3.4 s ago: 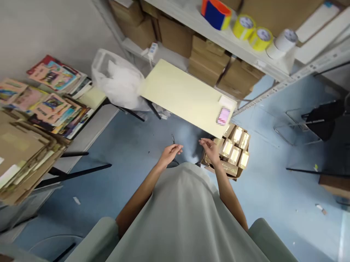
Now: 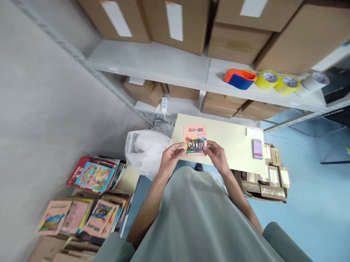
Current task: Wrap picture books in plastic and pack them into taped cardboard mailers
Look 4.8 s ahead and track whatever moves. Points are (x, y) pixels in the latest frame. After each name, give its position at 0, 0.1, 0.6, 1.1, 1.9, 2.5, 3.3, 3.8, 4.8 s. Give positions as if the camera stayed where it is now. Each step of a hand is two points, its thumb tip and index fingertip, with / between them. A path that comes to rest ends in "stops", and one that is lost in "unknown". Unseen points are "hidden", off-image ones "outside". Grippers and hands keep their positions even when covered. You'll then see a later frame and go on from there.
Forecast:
small pink picture book: (195, 140) (210, 137) (227, 133) (221, 132) (221, 135) (223, 134) (224, 138) stops
left hand: (187, 151)/(185, 145) (201, 147)/(197, 143) (219, 141)/(213, 136) (215, 138)/(211, 132) (215, 141)/(208, 136) (216, 140)/(212, 138) (216, 140)/(208, 132) (216, 143)/(211, 136) (214, 143)/(209, 144)
right hand: (203, 147)/(202, 143) (217, 144)/(215, 141) (237, 141)/(232, 138) (230, 138)/(225, 135) (230, 139)/(222, 137) (232, 137)/(226, 133) (235, 138)/(225, 138) (237, 141)/(233, 139) (233, 141)/(231, 138)

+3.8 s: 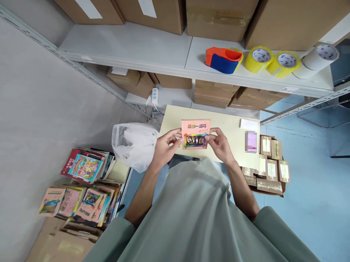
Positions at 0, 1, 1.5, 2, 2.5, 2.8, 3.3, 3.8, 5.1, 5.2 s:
small pink picture book: (195, 135) (193, 135) (195, 135) (192, 135) (191, 132) (197, 129) (187, 140) (179, 121) (176, 118) (176, 118)
left hand: (185, 139)/(183, 131) (183, 138)/(180, 139) (185, 136)/(182, 138) (186, 130)/(182, 136) (187, 129)/(183, 129) (198, 137)/(200, 134) (181, 138)/(181, 134) (165, 128)/(167, 121) (123, 140)/(125, 141) (121, 140)/(123, 141)
right hand: (206, 136)/(208, 134) (206, 136)/(206, 132) (202, 136)/(204, 139) (204, 131)/(204, 140) (202, 130)/(202, 130) (195, 127)/(195, 127) (191, 137)/(192, 138) (178, 125)/(183, 123) (124, 138)/(124, 135) (120, 138)/(122, 136)

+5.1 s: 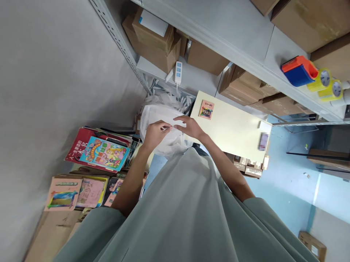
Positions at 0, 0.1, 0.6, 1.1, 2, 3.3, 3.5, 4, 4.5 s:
translucent white wrapping sheet: (167, 130) (167, 130) (170, 132) (180, 136) (233, 129) (245, 131) (247, 130) (240, 128) (239, 129)
left hand: (171, 128)/(172, 128) (171, 128)/(171, 128) (168, 121)/(168, 119) (171, 115)/(171, 106) (190, 110)/(185, 110) (210, 115)/(208, 113) (219, 117)/(215, 110) (227, 131)/(225, 123) (220, 130)/(215, 120)
right hand: (174, 126)/(171, 122) (171, 126)/(170, 123) (177, 120)/(176, 123) (175, 117)/(176, 116) (268, 113)/(263, 120) (254, 135)/(254, 136) (252, 132)/(254, 130) (231, 133)/(232, 126) (241, 138)/(246, 131)

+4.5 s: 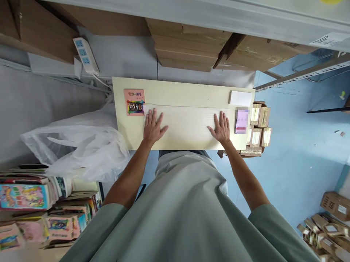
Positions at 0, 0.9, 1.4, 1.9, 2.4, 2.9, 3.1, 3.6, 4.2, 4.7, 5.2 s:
small pink picture book: (135, 102) (135, 102) (136, 102) (151, 102) (170, 101) (205, 123) (205, 123) (204, 124) (205, 124) (202, 124) (202, 121)
translucent white wrapping sheet: (186, 123) (185, 123) (179, 123) (182, 125) (198, 125) (198, 125) (198, 125) (199, 126) (197, 128) (189, 127) (186, 126)
left hand: (169, 126)/(163, 113) (167, 124)/(162, 112) (138, 106)/(126, 101) unknown
right hand: (208, 127)/(216, 114) (211, 125)/(219, 115) (156, 134)/(158, 119) (156, 138)/(162, 120) (186, 125)/(189, 115) (211, 131)/(210, 134) (210, 131)/(209, 133) (218, 131)/(218, 131) (221, 132)/(223, 131) (202, 133)/(201, 127) (202, 132)/(199, 126)

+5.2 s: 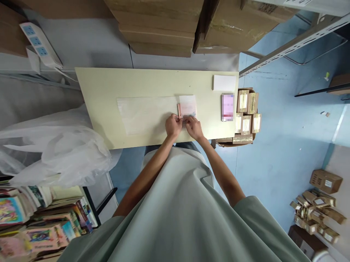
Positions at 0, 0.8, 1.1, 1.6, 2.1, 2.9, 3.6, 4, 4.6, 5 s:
small pink picture book: (186, 111) (187, 113) (186, 113) (182, 114) (169, 119) (172, 115) (179, 114) (165, 113) (166, 115) (187, 115)
translucent white wrapping sheet: (160, 115) (155, 114) (151, 114) (145, 117) (140, 118) (150, 116) (161, 115) (154, 114) (158, 114) (182, 113)
left hand: (182, 118)/(180, 119) (198, 121)/(184, 115) (195, 124)/(184, 116) (179, 125)/(183, 122) (171, 128)/(177, 137) (166, 123)/(166, 112) (177, 122)/(178, 111) (163, 127)/(157, 114) (163, 127)/(159, 110) (181, 127)/(181, 109)
right hand: (187, 123)/(184, 117) (194, 103)/(193, 101) (194, 105)/(189, 102) (190, 107)/(184, 105) (168, 103)/(173, 105) (182, 115)/(185, 111) (187, 120)/(188, 117) (163, 126)/(158, 123) (176, 118)/(178, 113) (195, 117)/(195, 115)

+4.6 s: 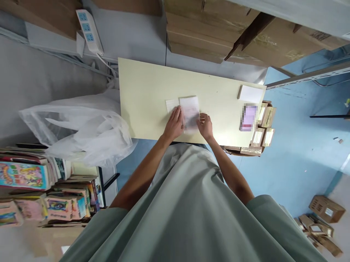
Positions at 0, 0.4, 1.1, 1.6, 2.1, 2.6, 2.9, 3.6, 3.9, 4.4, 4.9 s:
small pink picture book: (190, 115) (209, 118) (197, 115) (195, 118) (191, 114) (141, 89) (136, 88) stops
translucent white wrapping sheet: (186, 114) (206, 117) (197, 113) (196, 117) (191, 113) (141, 88) (135, 86) (137, 89) stops
left hand: (183, 125)/(183, 109) (199, 128)/(203, 111) (177, 125)/(175, 108) (187, 125)/(188, 118) (181, 122)/(184, 114) (133, 97)/(134, 92) (136, 102)/(135, 93) (140, 149)/(147, 143) (112, 179)/(118, 165) (67, 242)/(57, 235) (97, 222)/(80, 223)
right hand: (197, 119)/(199, 115) (217, 122)/(216, 120) (192, 124)/(190, 119) (202, 121)/(204, 116) (198, 122)/(198, 117) (154, 97)/(153, 91) (152, 101)/(152, 96) (156, 133)/(157, 127) (136, 164)/(140, 152) (76, 247)/(87, 226) outside/(75, 257)

